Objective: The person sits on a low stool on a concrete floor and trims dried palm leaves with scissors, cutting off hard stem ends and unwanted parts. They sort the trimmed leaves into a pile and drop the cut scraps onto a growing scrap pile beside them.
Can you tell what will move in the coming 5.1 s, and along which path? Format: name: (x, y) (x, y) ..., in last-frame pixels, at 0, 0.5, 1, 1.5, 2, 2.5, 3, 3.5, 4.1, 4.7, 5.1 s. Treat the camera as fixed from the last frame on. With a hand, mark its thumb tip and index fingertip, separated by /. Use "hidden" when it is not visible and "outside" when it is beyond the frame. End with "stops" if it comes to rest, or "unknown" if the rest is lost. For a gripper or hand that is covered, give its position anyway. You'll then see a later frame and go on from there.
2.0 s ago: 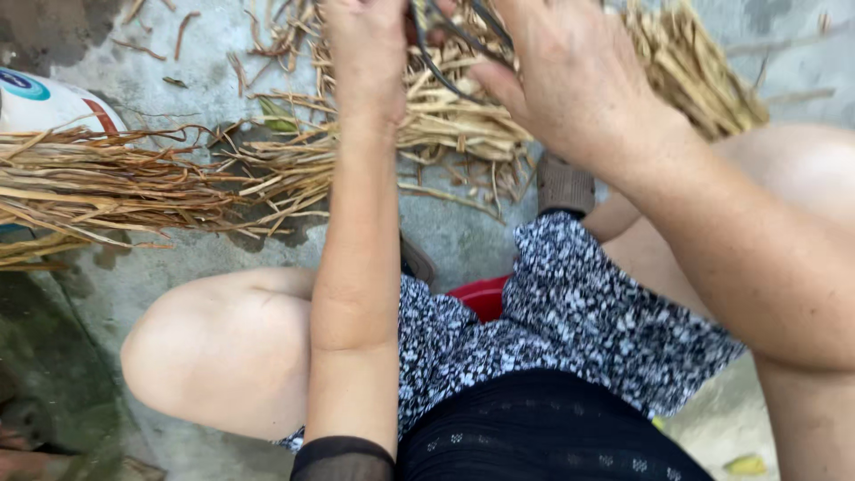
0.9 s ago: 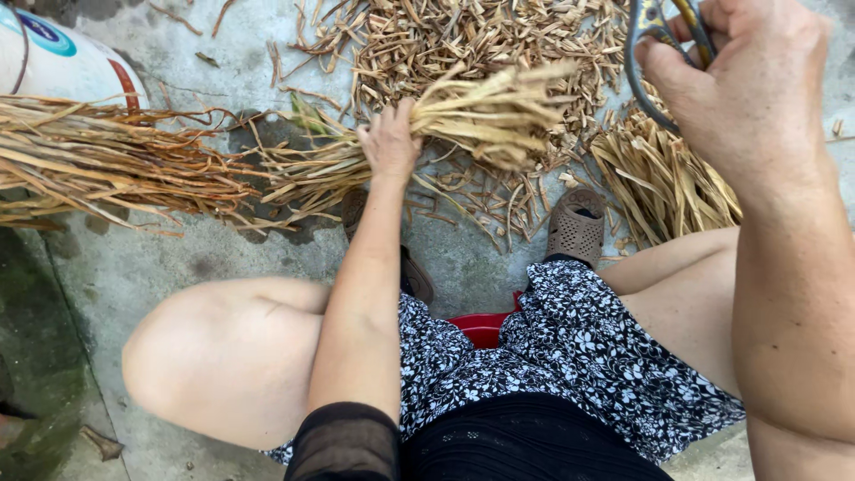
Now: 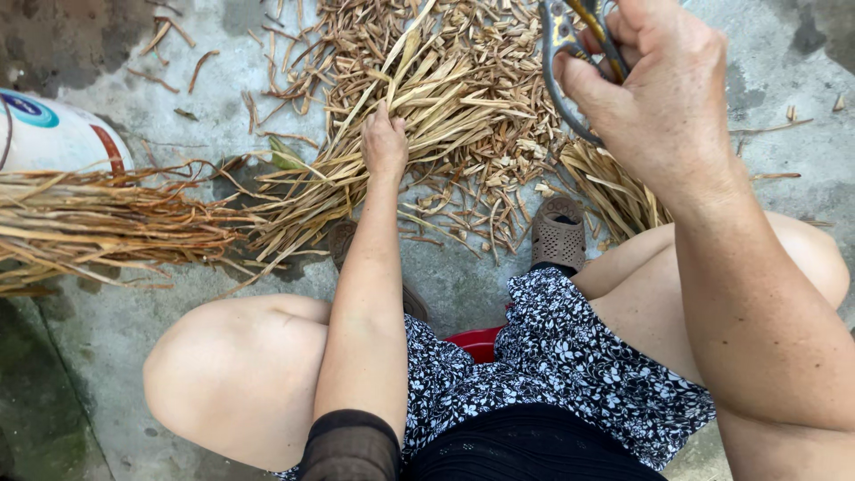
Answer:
metal scissors: (574, 33) (574, 30) (567, 22) (552, 19) (536, 24) outside outside outside outside outside (545, 26)
handful of dried palm leaves: hidden hidden hidden hidden (407, 84) (396, 63) (330, 8) (325, 48) (268, 8) outside outside
left hand: (404, 111)/(384, 89) (438, 123)/(422, 102) (429, 102)/(415, 87) (420, 131)/(417, 103) (415, 111)/(404, 77) (417, 65)/(409, 61) outside (365, 31)/(371, 13) outside outside outside
right hand: (569, 54)/(588, 33) (574, 63)/(584, 24) (568, 74)/outside (558, 75)/outside (545, 87)/outside (561, 46)/outside outside outside outside outside (525, 65)/(515, 33)

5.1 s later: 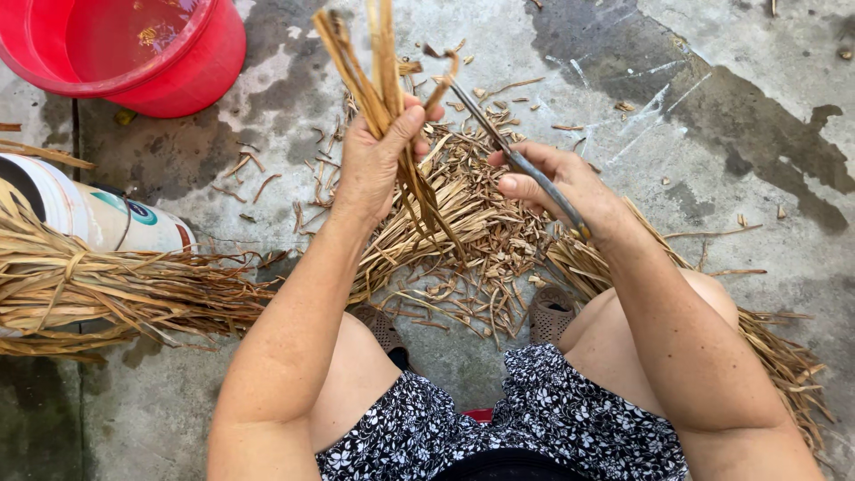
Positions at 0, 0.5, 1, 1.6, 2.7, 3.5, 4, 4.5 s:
metal scissors: (514, 158) (547, 124) (543, 109) (538, 102) (550, 90) (480, 132) (460, 146) (468, 149)
handful of dried palm leaves: (395, 134) (416, 139) (412, 161) (427, 169) (413, 163) (395, 155) (404, 154) (406, 162)
left hand: (418, 112)/(417, 105) (444, 123)/(449, 116) (420, 129)/(446, 135) (452, 161)/(465, 146) (427, 145)/(436, 146) (423, 137)/(421, 126) (432, 142)/(428, 131) (430, 145)/(431, 133)
right hand: (501, 182)/(496, 162) (523, 140)/(525, 145) (502, 146)/(514, 113) (486, 146)/(497, 103) (492, 142)/(510, 93) (447, 184)/(476, 123) (434, 191)/(462, 142) (444, 176)/(457, 156)

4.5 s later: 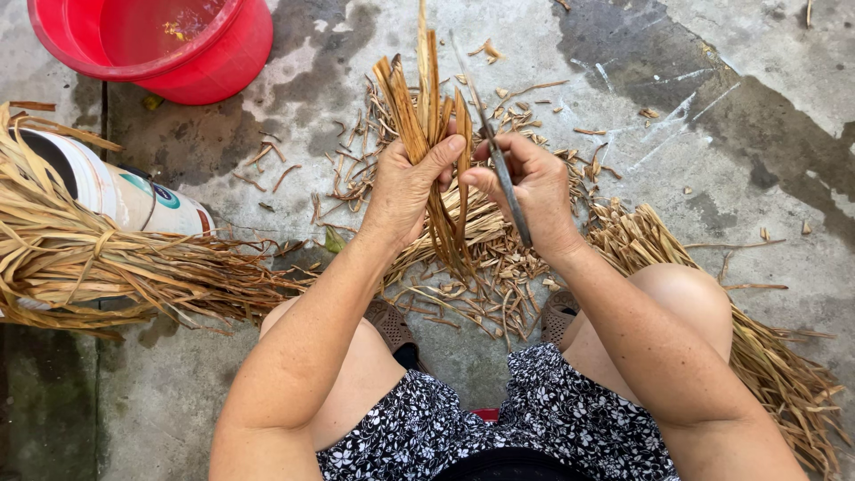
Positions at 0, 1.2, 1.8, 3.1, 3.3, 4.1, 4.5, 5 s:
metal scissors: (493, 147) (589, 100) (549, 115) (768, 67) (648, 72) (806, 66) (815, 71) (534, 93)
handful of dried palm leaves: (430, 158) (456, 183) (454, 190) (389, 151) (431, 175) (259, 155) (181, 168) (442, 163)
left hand: (456, 142)/(457, 130) (492, 195)/(500, 174) (485, 205)/(501, 197) (406, 152)/(414, 150) (448, 184)/(456, 179) (275, 165)/(285, 153) (193, 133)/(190, 117) (481, 156)/(479, 146)
right hand: (467, 173)/(481, 154) (536, 120)/(560, 93) (509, 136)/(516, 121) (711, 41)/(747, 25) (593, 90)/(619, 52) (748, 47)/(782, 36) (763, 37)/(818, 22) (490, 136)/(515, 94)

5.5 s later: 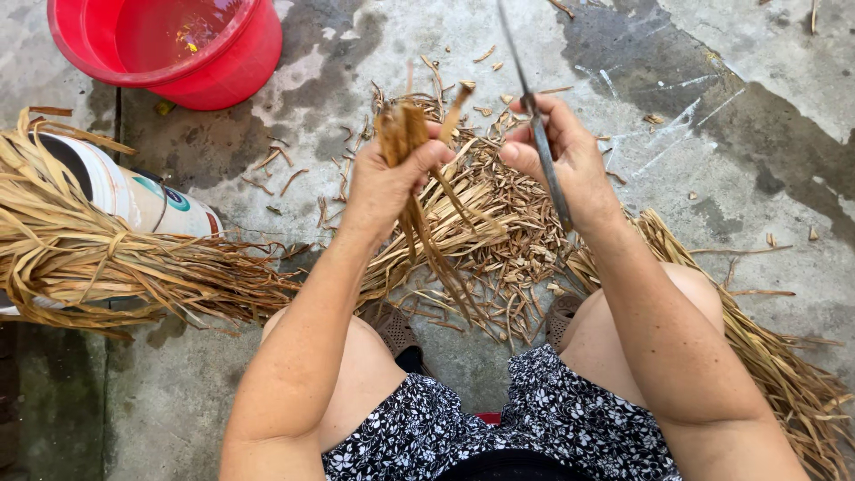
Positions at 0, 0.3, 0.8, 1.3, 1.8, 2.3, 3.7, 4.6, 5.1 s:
metal scissors: (536, 120) (507, 170) (524, 129) (531, 114) (539, 116) (488, 155) (475, 149) (522, 121) (526, 120)
handful of dried palm leaves: (405, 160) (396, 157) (415, 143) (463, 159) (440, 169) (432, 162) (410, 163) (436, 173) (451, 176)
left hand: (441, 148)/(438, 135) (428, 146)/(428, 133) (440, 144)/(441, 129) (493, 177)/(472, 146) (459, 152)/(457, 139) (429, 134)/(439, 125) (425, 131)/(428, 123) (470, 160)/(467, 149) (470, 160)/(472, 153)
right hand: (499, 153)/(512, 110) (485, 200)/(486, 165) (483, 176)/(497, 140) (489, 153)/(505, 118) (491, 150)/(514, 106) (462, 184)/(471, 150) (453, 193)/(476, 148) (481, 161)/(499, 124) (486, 159)/(498, 125)

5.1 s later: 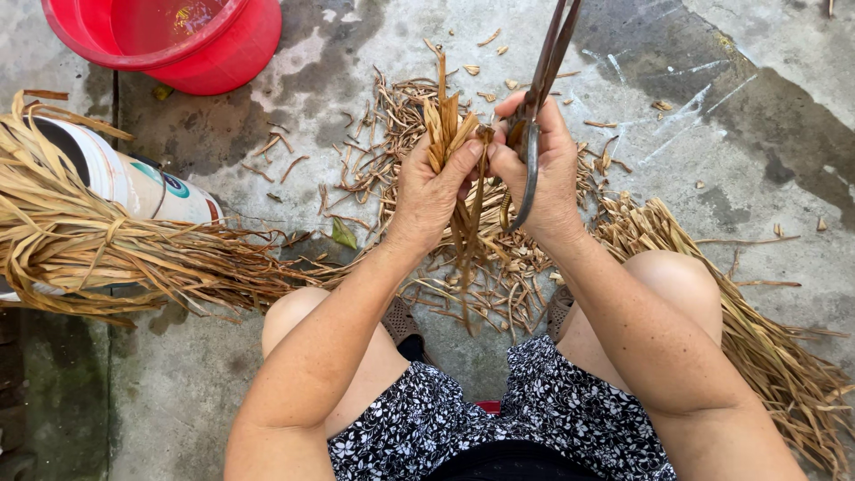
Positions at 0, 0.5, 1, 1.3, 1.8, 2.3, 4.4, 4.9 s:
metal scissors: (532, 104) (561, 95) (479, 144) (473, 143) (533, 115) (516, 150) outside (654, 240)
handful of dried palm leaves: (454, 163) (459, 166) (417, 147) (418, 151) (437, 164) (449, 183) outside (698, 282)
left hand: (474, 146)/(476, 139) (493, 165)/(492, 150) (443, 123)/(438, 116) (446, 127)/(441, 119) (460, 151)/(468, 139) (480, 172)/(484, 164) (407, 160)/(411, 126) (404, 168)/(407, 137)
right hand: (490, 145)/(503, 109) (501, 128)/(526, 94) (454, 195)/(481, 135) (451, 189)/(476, 150) (499, 152)/(507, 108) (508, 198)/(514, 144) outside (654, 250)/(665, 229)

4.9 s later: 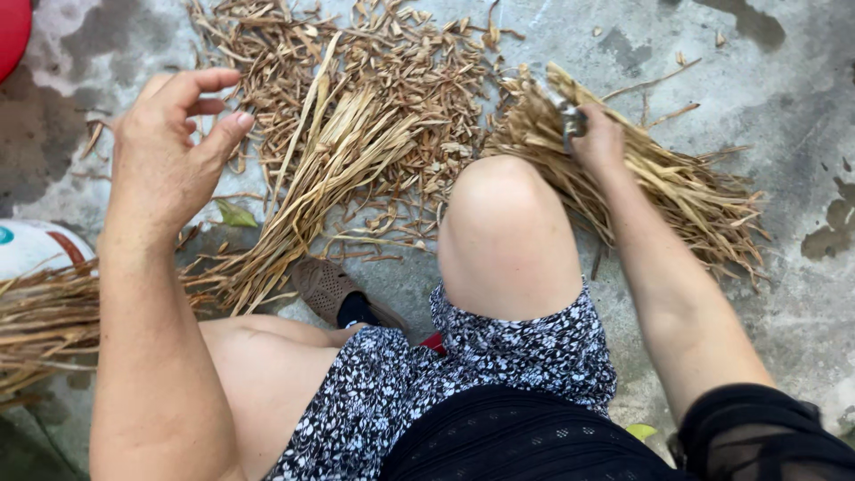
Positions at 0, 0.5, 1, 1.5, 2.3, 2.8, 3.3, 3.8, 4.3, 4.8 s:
metal scissors: (565, 110) (642, 21) (381, 57) (382, 54) (377, 29) (355, 31) (368, 33) (344, 47) outside (363, 11)
handful of dried palm leaves: hidden hidden hidden (336, 172) (304, 134) (188, 80) (324, 27) (303, 65) (300, 80) (332, 73)
left hand: (245, 123)/(228, 81) (267, 152)/(257, 129) (330, 184)/(330, 180) (343, 181)/(338, 174) (310, 135)/(306, 131) (184, 44)/(184, 33) (375, 140)/(279, 45) (301, 72)/(323, 64) (279, 68)/(325, 58) (332, 87)/(343, 44)
right hand: (568, 120)/(573, 94) (595, 31)/(617, 33) (396, 83)/(376, 24) (411, 90)/(389, 30) (399, 67)/(385, 5) (329, 84)/(343, 40) (321, 74)/(332, 7) (331, 89)/(326, 33) (358, 24)/outside (343, 57)/outside

